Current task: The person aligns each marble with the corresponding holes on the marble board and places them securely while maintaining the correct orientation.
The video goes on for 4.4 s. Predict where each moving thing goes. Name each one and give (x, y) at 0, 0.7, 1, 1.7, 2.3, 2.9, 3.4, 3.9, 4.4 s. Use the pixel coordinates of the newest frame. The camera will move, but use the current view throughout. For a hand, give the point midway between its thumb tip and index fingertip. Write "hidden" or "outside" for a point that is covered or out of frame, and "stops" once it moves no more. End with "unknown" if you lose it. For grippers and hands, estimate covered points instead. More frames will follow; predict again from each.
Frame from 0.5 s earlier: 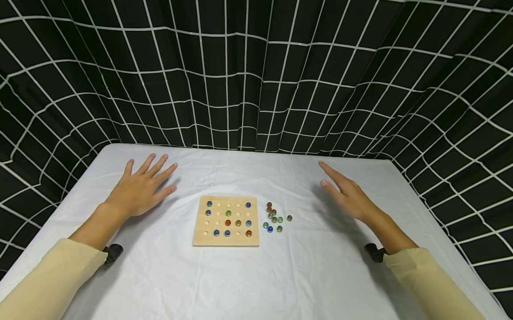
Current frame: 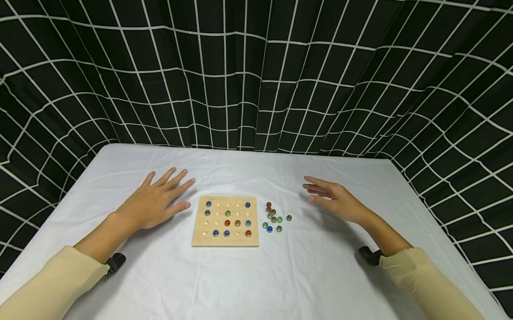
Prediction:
smoky amber glass marble: (289, 218) (289, 218) (289, 218) (289, 218) (288, 217) (280, 210) (270, 211) (259, 217) (246, 224)
left hand: (196, 192) (207, 209) (208, 212) (208, 214) unknown
right hand: (311, 188) (299, 209) (296, 211) (292, 215) (290, 216) (284, 208) (274, 209) (262, 215) (251, 224)

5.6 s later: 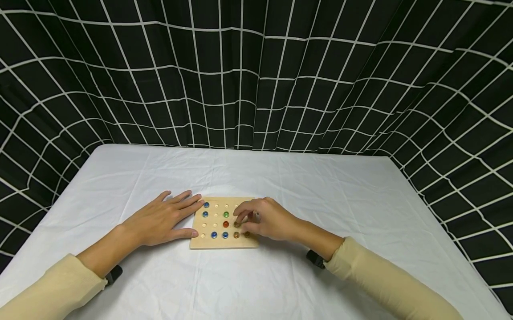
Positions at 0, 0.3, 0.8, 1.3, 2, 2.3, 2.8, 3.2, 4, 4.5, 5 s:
light green glass marble: (279, 220) (279, 220) (279, 220) (279, 220) (279, 218) (276, 215) (262, 210) (250, 214) stops
right hand: (242, 224) (258, 206) (276, 204) (282, 217) (282, 216) (279, 213) (266, 209) (254, 213) (254, 209) (272, 202) (277, 210)

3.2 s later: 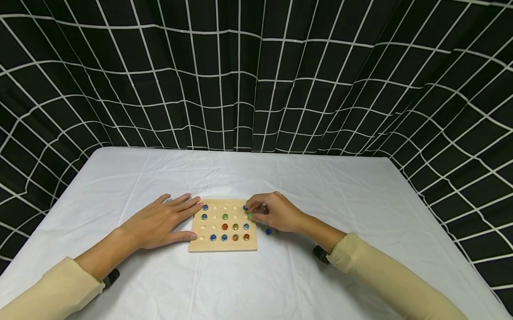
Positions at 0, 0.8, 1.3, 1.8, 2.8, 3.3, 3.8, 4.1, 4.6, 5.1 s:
olive brown glass marble: (271, 214) (271, 214) (271, 214) (271, 214) (267, 211) (257, 207) (244, 209) (239, 211) (235, 214) (235, 217)
right hand: (253, 215) (253, 211) (271, 204) (276, 212) (271, 207) (260, 207) (248, 209) (243, 211) (239, 215) (248, 203)

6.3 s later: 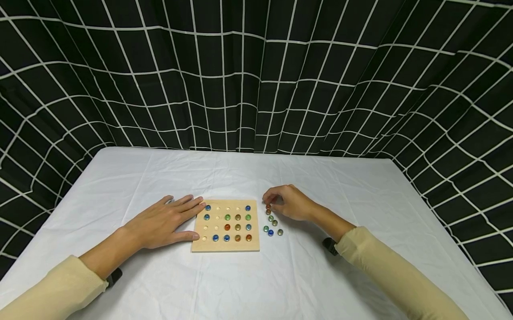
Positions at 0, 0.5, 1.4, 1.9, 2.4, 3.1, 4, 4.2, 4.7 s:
reddish brown glass marble: (268, 206) (267, 205) (253, 200) (240, 203) (238, 207) stops
amber glass marble: (268, 212) (268, 212) (268, 212) (268, 212) (268, 212) (268, 212) (267, 211) (267, 210) (255, 201)
right hand: (272, 206) (270, 205) (256, 201) (244, 204) (241, 206) (268, 203) (270, 211) (270, 210) (258, 202)

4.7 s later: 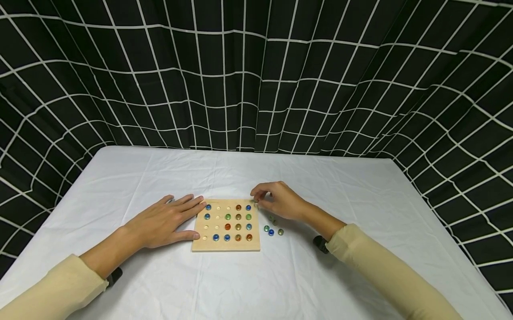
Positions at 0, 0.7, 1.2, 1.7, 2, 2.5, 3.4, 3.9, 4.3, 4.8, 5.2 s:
amber glass marble: (256, 201) (238, 202) (230, 204) stops
pale green glass marble: (271, 218) (271, 218) (271, 218) (271, 218) (271, 218) (271, 218) (271, 218) (272, 217) (271, 218) (268, 215) (257, 210)
right hand: (259, 201) (242, 203) (233, 206) (230, 207) (240, 199) (264, 200) (275, 214) (274, 215) (273, 217) (271, 214) (260, 208)

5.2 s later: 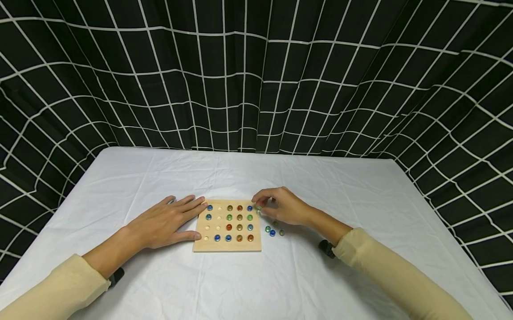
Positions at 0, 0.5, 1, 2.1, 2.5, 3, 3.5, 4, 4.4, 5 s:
pale green glass marble: (258, 211) (241, 213) (226, 220) (218, 227) stops
gray-green glass marble: (275, 224) (275, 224) (275, 224) (275, 224) (275, 224) (275, 224) (275, 224) (274, 224) (274, 223) (262, 216)
right hand: (261, 208) (244, 212) (228, 218) (224, 217) (246, 209) (272, 214) (277, 219) (276, 222) (276, 222) (265, 215)

